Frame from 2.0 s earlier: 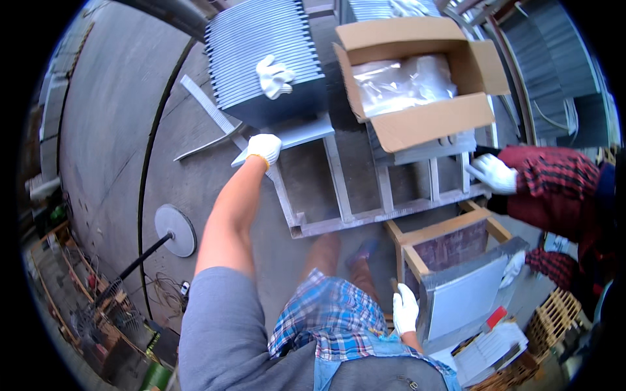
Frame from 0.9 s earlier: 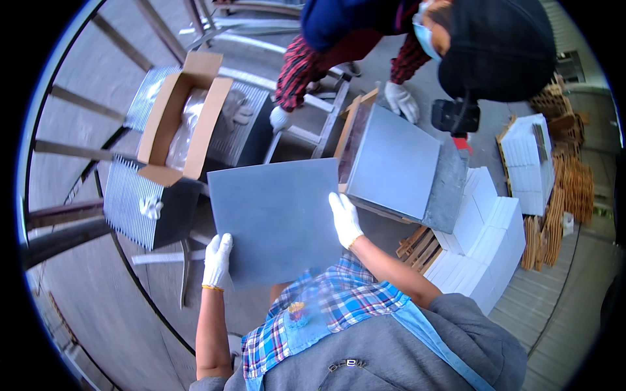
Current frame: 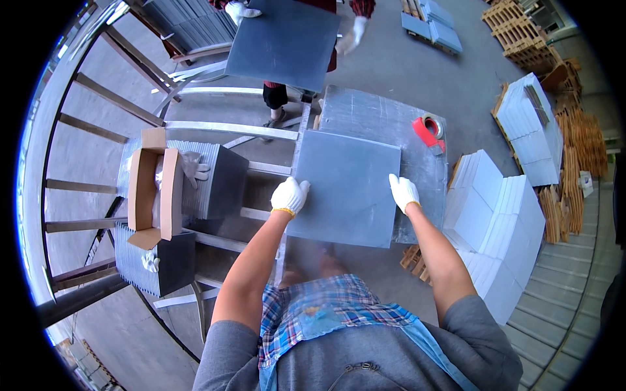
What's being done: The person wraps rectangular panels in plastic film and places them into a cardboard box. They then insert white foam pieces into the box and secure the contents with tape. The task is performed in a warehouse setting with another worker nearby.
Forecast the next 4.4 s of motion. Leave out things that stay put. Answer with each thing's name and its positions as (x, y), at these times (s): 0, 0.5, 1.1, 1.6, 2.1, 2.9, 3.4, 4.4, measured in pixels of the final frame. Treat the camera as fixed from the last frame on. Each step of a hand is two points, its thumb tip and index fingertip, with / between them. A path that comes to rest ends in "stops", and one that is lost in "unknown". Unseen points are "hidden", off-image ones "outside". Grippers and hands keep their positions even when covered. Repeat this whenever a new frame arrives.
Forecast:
left hand: (308, 182)/(293, 187) (310, 181)/(294, 188) (264, 184)/(282, 183) (245, 260)/(254, 264) (252, 278)/(257, 282) (159, 203)/(151, 204) (167, 195)/(166, 197) (183, 213)/(180, 210)
right hand: (392, 174)/(397, 186) (391, 161)/(399, 153) (284, 184)/(289, 161) (377, 194)/(392, 179) (321, 235)/(319, 213) (347, 243)/(356, 225) (295, 254)/(303, 238) (171, 180)/(174, 179)

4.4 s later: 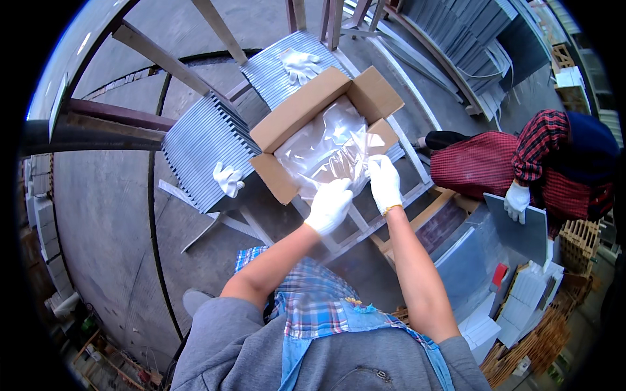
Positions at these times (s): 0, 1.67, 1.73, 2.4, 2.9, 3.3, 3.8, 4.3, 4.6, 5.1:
clear plastic film sheet: (328, 152) (397, 280) (395, 283) (431, 291) (460, 276) (455, 281) (449, 278) (452, 286) (451, 287) (456, 279)
left hand: (351, 199)/(350, 193) (340, 143)/(330, 124) (379, 179)/(378, 147) (446, 262)/(444, 258) (476, 238)/(481, 234) (464, 264)/(471, 263) (461, 262)/(469, 264) (463, 276)/(474, 268) (462, 277)/(474, 266) (466, 265)/(474, 255)
right hand: (371, 161)/(369, 160) (443, 287)/(441, 285) (440, 291)/(439, 289) (450, 302)/(447, 301) (473, 280)/(471, 281) (474, 284)/(474, 284) (455, 294)/(451, 292) (449, 299)/(454, 292) (452, 319)/(458, 318) (465, 278)/(474, 279)

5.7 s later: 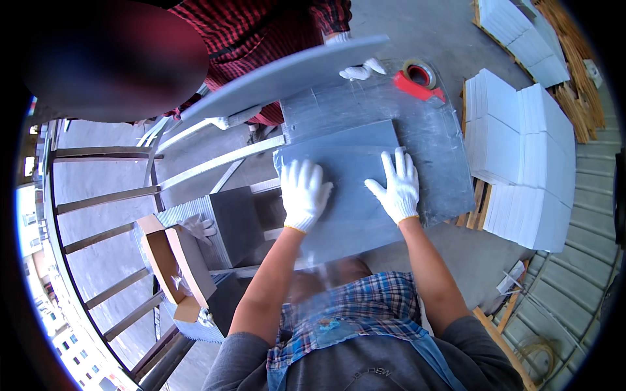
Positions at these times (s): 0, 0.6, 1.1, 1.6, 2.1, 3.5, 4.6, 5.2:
clear plastic film sheet: (344, 197) (353, 228) (356, 240) hidden hidden hidden hidden hidden
clear plastic film sheet: hidden hidden hidden hidden hidden (170, 274) (295, 262) (313, 300)
left hand: (327, 185)/(318, 166) (339, 230)/(315, 195) (338, 258)/(305, 220) (327, 262)/(301, 229) (327, 262)/(297, 243) (177, 275)/(181, 278) (313, 290)/(322, 277) (310, 292)/(312, 289)
right hand: (369, 180)/(387, 153) (378, 163)/(394, 139) (391, 158)/(396, 139) (405, 160)/(403, 150) (439, 190)/(441, 179) (299, 281)/(299, 270) (270, 288)/(262, 256) (272, 252)/(275, 257)

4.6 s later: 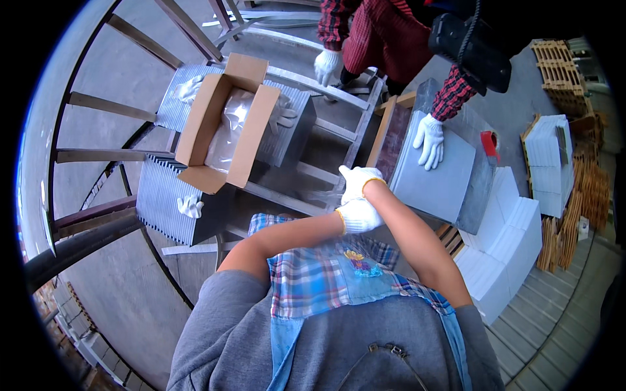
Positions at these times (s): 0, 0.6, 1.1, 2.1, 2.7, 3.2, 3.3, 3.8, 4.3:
clear plastic film sheet: (381, 191) (392, 225) (374, 213) (407, 233) (424, 235) (428, 215) (418, 206) (414, 198) (418, 190)
left hand: (376, 222)/(387, 216) (399, 216)/(399, 215) (365, 169)/(367, 172) (415, 209)/(418, 212) (444, 207)/(444, 210) (414, 168)/(413, 171) (407, 160)/(405, 164) (393, 152)/(387, 153) (390, 156)/(385, 155)
right hand: (344, 200)/(345, 171) (388, 169)/(373, 176) (397, 217)/(392, 214) (410, 245)/(412, 220) (430, 233)/(425, 225) (457, 232)/(458, 233) (440, 227)/(442, 225) (441, 202)/(463, 194) (449, 190)/(454, 185)

